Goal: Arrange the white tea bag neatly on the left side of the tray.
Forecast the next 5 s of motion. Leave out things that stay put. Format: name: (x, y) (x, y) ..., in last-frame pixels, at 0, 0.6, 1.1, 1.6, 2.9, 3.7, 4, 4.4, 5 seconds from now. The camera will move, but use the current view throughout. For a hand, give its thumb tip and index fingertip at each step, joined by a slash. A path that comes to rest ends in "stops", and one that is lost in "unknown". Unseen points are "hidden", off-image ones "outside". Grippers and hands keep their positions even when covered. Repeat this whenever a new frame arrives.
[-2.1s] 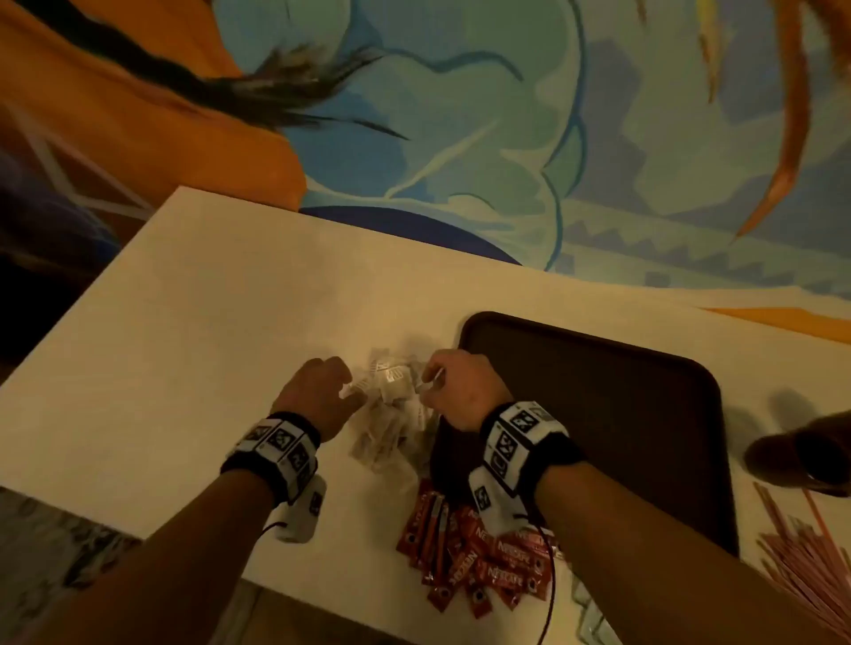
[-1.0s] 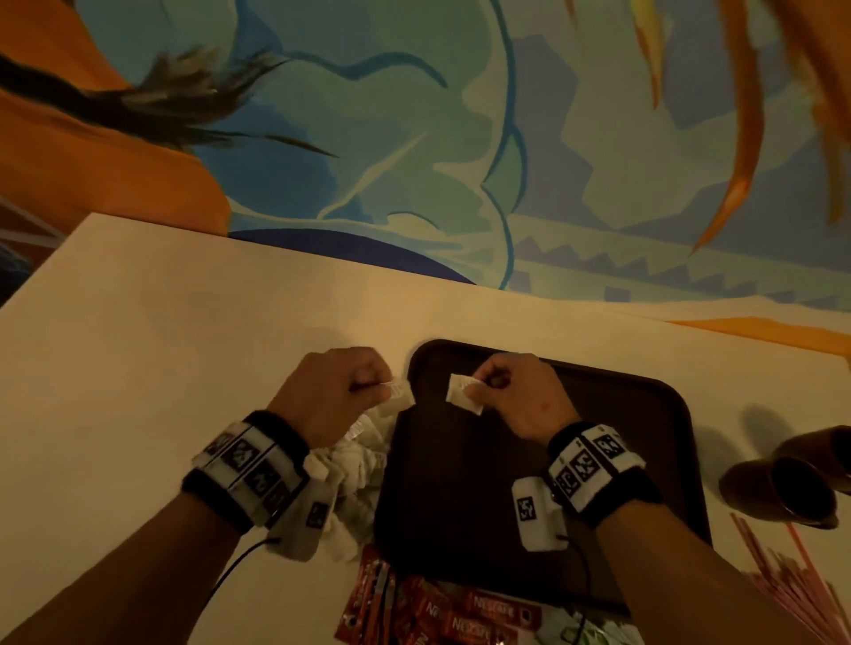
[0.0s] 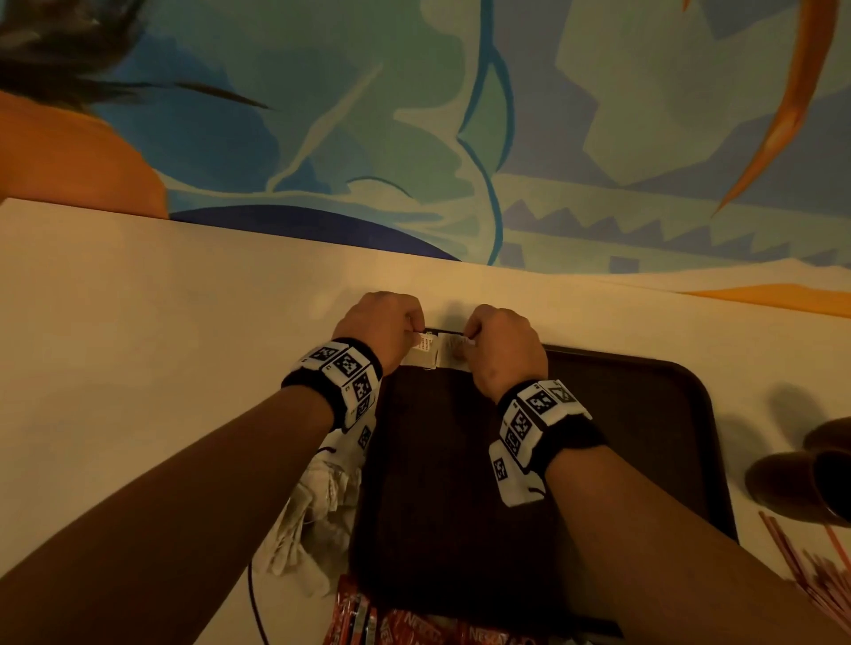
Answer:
white tea bag: hidden hidden hidden (230, 494) (398, 406) (421, 362) (420, 360) (407, 363) (407, 363)
white tea bag: hidden hidden hidden (283, 473) (456, 407) (451, 366) stops
white tea bag: hidden hidden hidden hidden (476, 430) (477, 406) (477, 406) (479, 426) (450, 476)
left hand: (417, 335)/(422, 331) (310, 381)/(308, 376) (287, 523)/(261, 501) (229, 501)/(239, 491) (401, 392)/(407, 380) (414, 347)/(426, 341) (409, 348)/(415, 341) (341, 378)/(351, 372) (321, 507)/(350, 480)
right hand: (458, 342)/(468, 334) (397, 425)/(403, 413) (306, 509)/(299, 491) (308, 508)/(279, 487) (463, 397)/(466, 396) (461, 353)/(466, 346) (478, 391)/(489, 371) (479, 412)/(489, 416) (454, 482)/(461, 475)

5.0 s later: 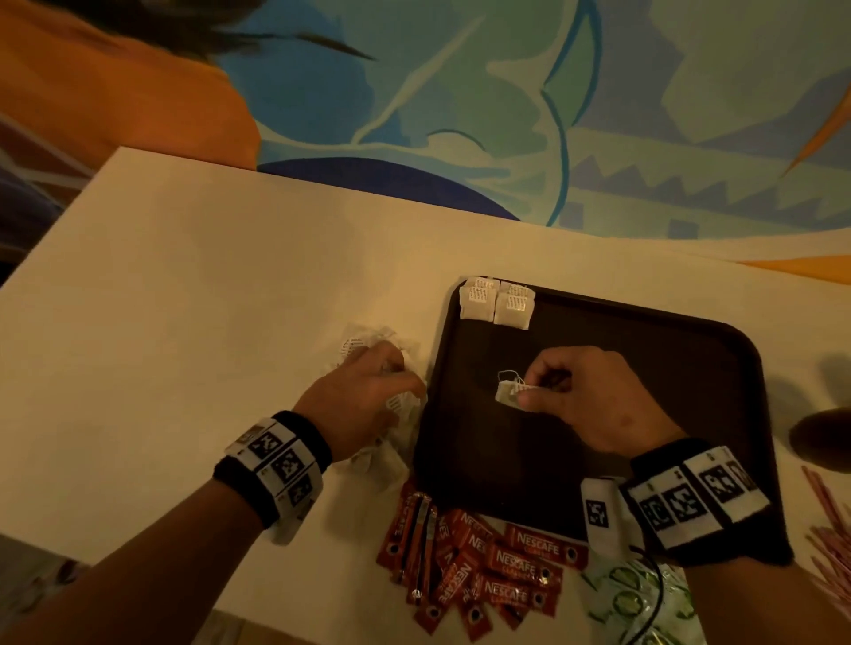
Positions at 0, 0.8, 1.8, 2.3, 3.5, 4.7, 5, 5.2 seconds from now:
white tea bag: (513, 392) (471, 317) (474, 309) stops
white tea bag: (403, 403) (397, 395) (509, 344) (508, 322) (509, 313) stops
white tea bag: hidden hidden hidden hidden (357, 375) (469, 336) stops
white tea bag: hidden hidden hidden hidden (406, 362) (502, 341) stops
left hand: (391, 418)/(418, 397) (386, 391)/(383, 392) (422, 379)/(419, 367) (374, 409)/(383, 387) (351, 369)/(365, 363) (477, 327)/(480, 318) (475, 322)/(476, 307) (472, 335)/(470, 324)
right hand: (516, 399)/(523, 391) (471, 309)/(477, 310) (516, 335)/(518, 337) (515, 310)/(530, 313) (412, 362)/(414, 354) (521, 326)/(521, 326) (522, 319)/(534, 314) (513, 328)/(537, 322)

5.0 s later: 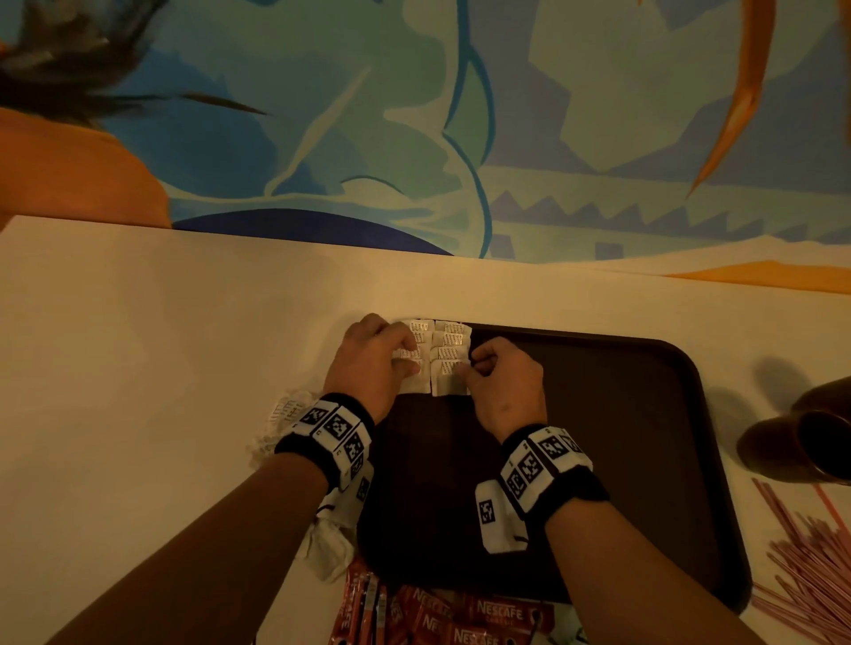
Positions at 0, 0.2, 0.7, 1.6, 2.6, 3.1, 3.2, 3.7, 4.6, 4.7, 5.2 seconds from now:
white tea bag: hidden hidden hidden (295, 412) (416, 398) (411, 389) (413, 388) (408, 387) (411, 378) stops
white tea bag: hidden hidden hidden (329, 455) (453, 402) (446, 391) (446, 391) (442, 391) (448, 387) stops
left hand: (414, 369)/(412, 353) (412, 384)/(407, 373) (405, 379)/(407, 367) (295, 425)/(278, 411) (408, 392)/(411, 388) (402, 380)/(398, 359) (404, 387)/(403, 369) (379, 390)/(380, 381) (280, 479)/(263, 465) (281, 480)/(266, 466) (282, 474)/(272, 476)
right hand: (462, 360)/(473, 354) (453, 371)/(478, 361) (442, 375)/(468, 370) (333, 452)/(333, 438) (460, 390)/(460, 391) (456, 377)/(472, 373) (455, 384)/(469, 378) (436, 394)/(448, 384) (345, 454)/(350, 426) (347, 457)/(349, 428) (346, 459)/(345, 450)

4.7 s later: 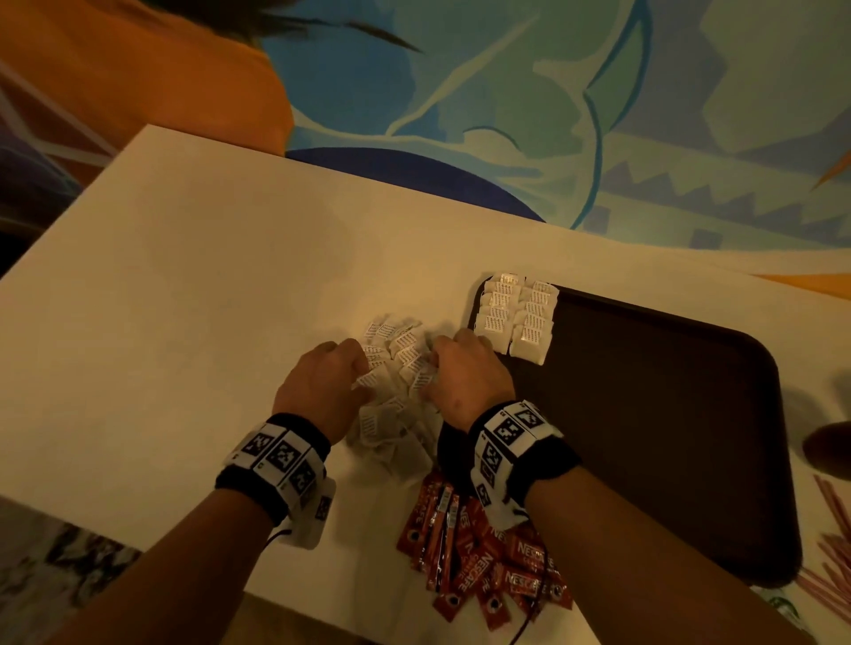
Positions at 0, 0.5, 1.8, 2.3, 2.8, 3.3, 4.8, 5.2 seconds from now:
white tea bag: (372, 383) (395, 380) (495, 348) (491, 339) stops
white tea bag: (423, 380) (430, 377) (521, 358) (524, 355) stops
white tea bag: hidden hidden hidden hidden (373, 373) (377, 381) (484, 365) (486, 363)
white tea bag: hidden hidden hidden hidden (413, 359) (424, 372) (525, 372) (522, 370)
left hand: (374, 390)/(365, 375) (393, 377)/(388, 375) (499, 349)/(496, 330) (451, 336)/(450, 323) (379, 379)/(375, 363) (376, 378)/(368, 376) (483, 369)/(492, 357) (485, 368)/(489, 355)
right hand: (432, 382)/(436, 358) (442, 378)/(444, 369) (531, 349)/(557, 346) (520, 357)/(543, 357) (422, 365)/(424, 339) (434, 366)/(435, 350) (529, 377)/(554, 365) (518, 371)/(547, 363)

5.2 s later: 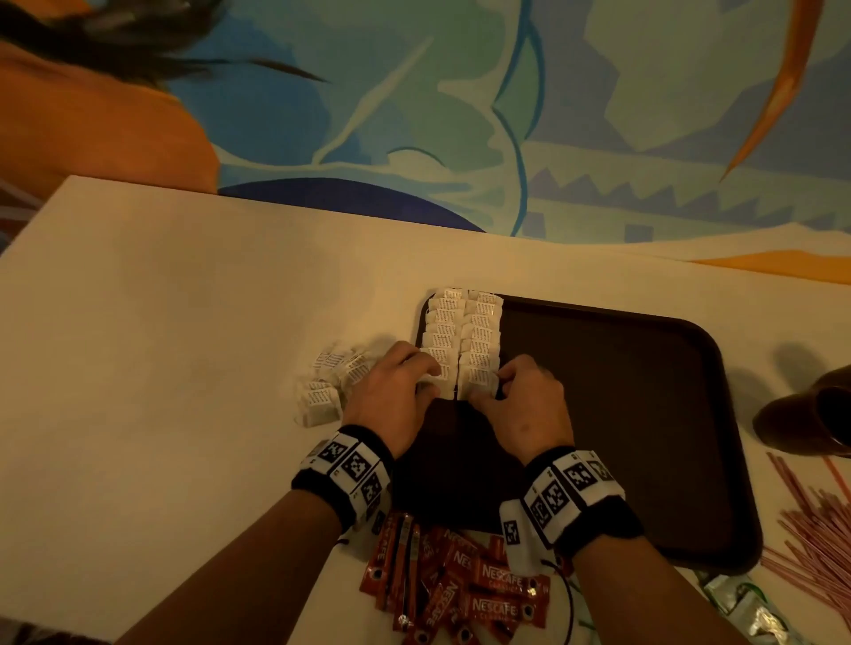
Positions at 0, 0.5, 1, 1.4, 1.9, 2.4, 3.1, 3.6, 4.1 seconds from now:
white tea bag: hidden (329, 455) (330, 448) (315, 443) (424, 435) (438, 399) (441, 398) (433, 390) (433, 390)
white tea bag: hidden (375, 451) (357, 469) (385, 447) (480, 440) (482, 405) (470, 399) (474, 398) (478, 397)
left hand: (435, 388)/(438, 374) (314, 459)/(310, 451) (323, 463)/(314, 449) (318, 441)/(308, 441) (426, 435)/(429, 417) (438, 390)/(445, 382) (429, 414)/(435, 399) (314, 409)/(313, 400) (333, 511)/(314, 461)
right hand: (468, 387)/(497, 375) (368, 462)/(377, 447) (363, 475)/(358, 473) (380, 436)/(386, 426) (479, 438)/(490, 439) (488, 391)/(492, 387) (469, 411)/(473, 401) (437, 411)/(438, 404) (352, 469)/(355, 436)

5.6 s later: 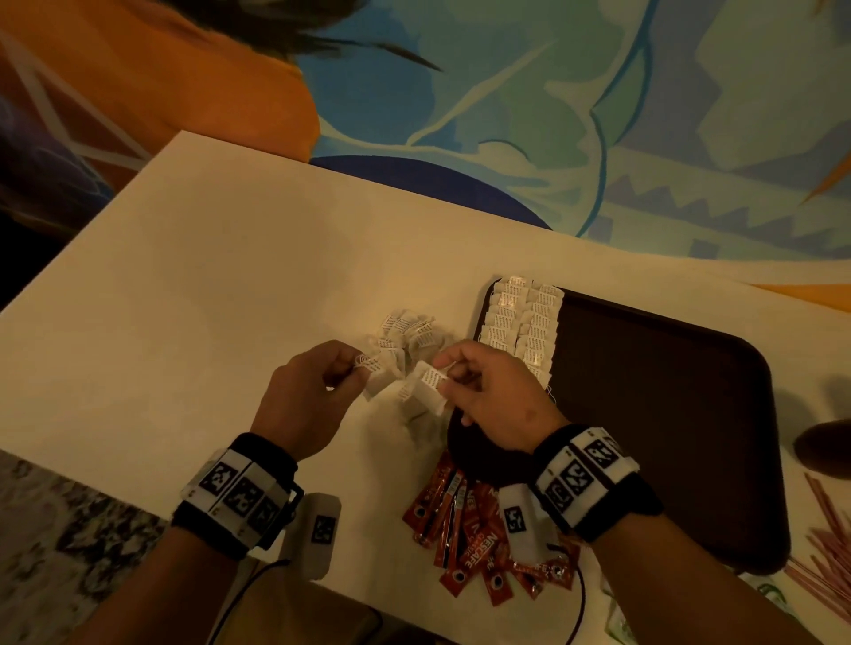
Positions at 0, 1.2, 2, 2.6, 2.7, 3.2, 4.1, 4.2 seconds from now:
white tea bag: (378, 374) (495, 380) stops
white tea bag: (428, 387) (524, 396) stops
white tea bag: hidden hidden (416, 355) (361, 371) (359, 372) (394, 380) (490, 399) (490, 400)
white tea bag: hidden hidden hidden (385, 349) (383, 355) (456, 370) (523, 411) (524, 411)
left hand: (363, 370)/(362, 371) (485, 377)/(492, 361) (420, 356)/(426, 354) (369, 371)/(370, 370) (362, 377)/(363, 378) (383, 382)/(393, 374) (478, 389)/(487, 377) (478, 401)/(486, 390)
right hand: (442, 385)/(433, 367) (538, 388)/(552, 376) (475, 369)/(487, 363) (393, 345)/(380, 337) (395, 350)/(384, 346) (461, 374)/(461, 372) (535, 406)/(548, 390) (529, 412)/(545, 400)

